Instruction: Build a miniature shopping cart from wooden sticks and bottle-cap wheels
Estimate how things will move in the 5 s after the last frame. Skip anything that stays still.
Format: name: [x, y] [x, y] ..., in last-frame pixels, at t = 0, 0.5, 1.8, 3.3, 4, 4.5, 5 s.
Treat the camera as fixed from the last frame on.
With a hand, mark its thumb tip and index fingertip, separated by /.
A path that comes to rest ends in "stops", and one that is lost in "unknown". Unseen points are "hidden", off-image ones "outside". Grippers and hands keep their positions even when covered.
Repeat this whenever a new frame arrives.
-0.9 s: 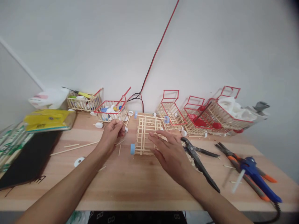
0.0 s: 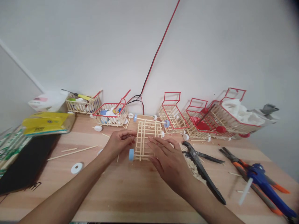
left hand: [136, 138]/[137, 134] [134, 132]/[134, 131] [139, 119]/[144, 118] [144, 122]/[143, 120] [139, 128]/[132, 119] [147, 128]/[133, 116] [149, 131]/[142, 125]
right hand: [152, 154]/[147, 144] [151, 155]/[147, 145] [169, 122]/[166, 116] [165, 123]/[161, 117] [164, 122]/[160, 123] stops

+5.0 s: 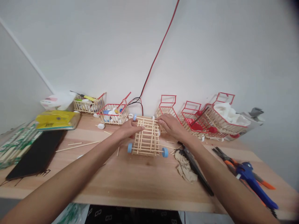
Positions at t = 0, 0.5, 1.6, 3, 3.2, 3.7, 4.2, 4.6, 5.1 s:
left hand: [146, 128]/[141, 123] [145, 128]/[140, 124] [144, 129]/[140, 125] [144, 120]/[145, 120] stops
right hand: [159, 121]/[156, 123] [146, 119]/[145, 119] [146, 116]/[146, 115] [153, 128]/[153, 125] [151, 128]/[151, 123] [151, 128]/[151, 122] [163, 123]/[157, 122] [164, 120]/[161, 118] [163, 120]/[159, 120]

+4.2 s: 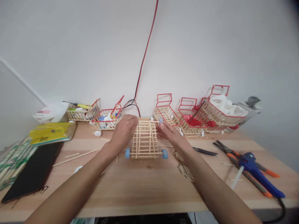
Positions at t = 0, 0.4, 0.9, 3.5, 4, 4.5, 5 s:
left hand: [139, 122]/[141, 123] [139, 123]/[141, 123] [139, 123]/[140, 123] [115, 110]/[116, 123] [120, 114]/[122, 120] [121, 115]/[119, 127] [126, 121]/[129, 119]
right hand: [159, 123]/[154, 124] [160, 120]/[158, 118] [159, 120]/[155, 121] unknown

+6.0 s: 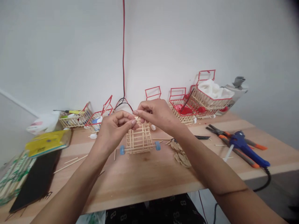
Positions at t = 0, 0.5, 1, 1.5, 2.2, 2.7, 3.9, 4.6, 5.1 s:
short wooden stick: hidden hidden hidden hidden [139, 124] [142, 130] [140, 129] hidden hidden
left hand: [137, 121]/[135, 121] [139, 118]/[136, 118] [149, 117]/[147, 116] [165, 130]/[169, 133] [139, 122]/[136, 123] [139, 125]/[138, 127] [134, 126]/[137, 127] [135, 124]/[133, 128] [134, 128]/[133, 131]
right hand: [135, 113]/[140, 119] [145, 122]/[145, 125] [157, 100]/[161, 103] [170, 90]/[175, 96] [167, 92]/[171, 99] [166, 95]/[167, 102] [158, 104]/[158, 107] [150, 116]/[149, 114] [151, 115]/[149, 115]

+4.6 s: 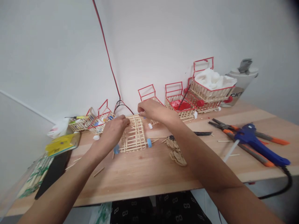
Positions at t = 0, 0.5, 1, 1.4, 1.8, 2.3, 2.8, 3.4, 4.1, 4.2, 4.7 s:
left hand: [127, 125]/[127, 128] [127, 128]/[127, 131] [129, 128]/[128, 132] [127, 127]/[127, 130] [130, 128]/[130, 130] [130, 128]/[131, 131] [132, 128]/[134, 129] [132, 128]/[134, 129] [131, 128]/[132, 128] [130, 128]/[131, 129] [129, 129]/[135, 130]

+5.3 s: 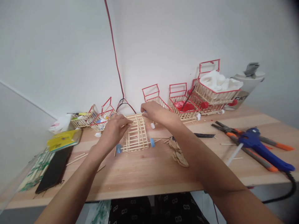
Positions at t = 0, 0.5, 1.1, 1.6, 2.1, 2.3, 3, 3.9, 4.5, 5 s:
left hand: [129, 125]/[133, 124] [127, 133]/[137, 130] [106, 126]/[113, 124] [111, 132]/[118, 129] [113, 132]/[119, 129] [115, 133]/[121, 130] [113, 133]/[120, 131] [109, 129]/[111, 128] [113, 129]/[115, 128] [112, 130]/[115, 129]
right hand: [145, 115]/[143, 115] [142, 113]/[141, 111] [142, 131]/[136, 128] [142, 131]/[134, 127] [145, 127]/[140, 125] [143, 130]/[137, 126] [142, 130]/[135, 126] [236, 122]/[242, 127] unknown

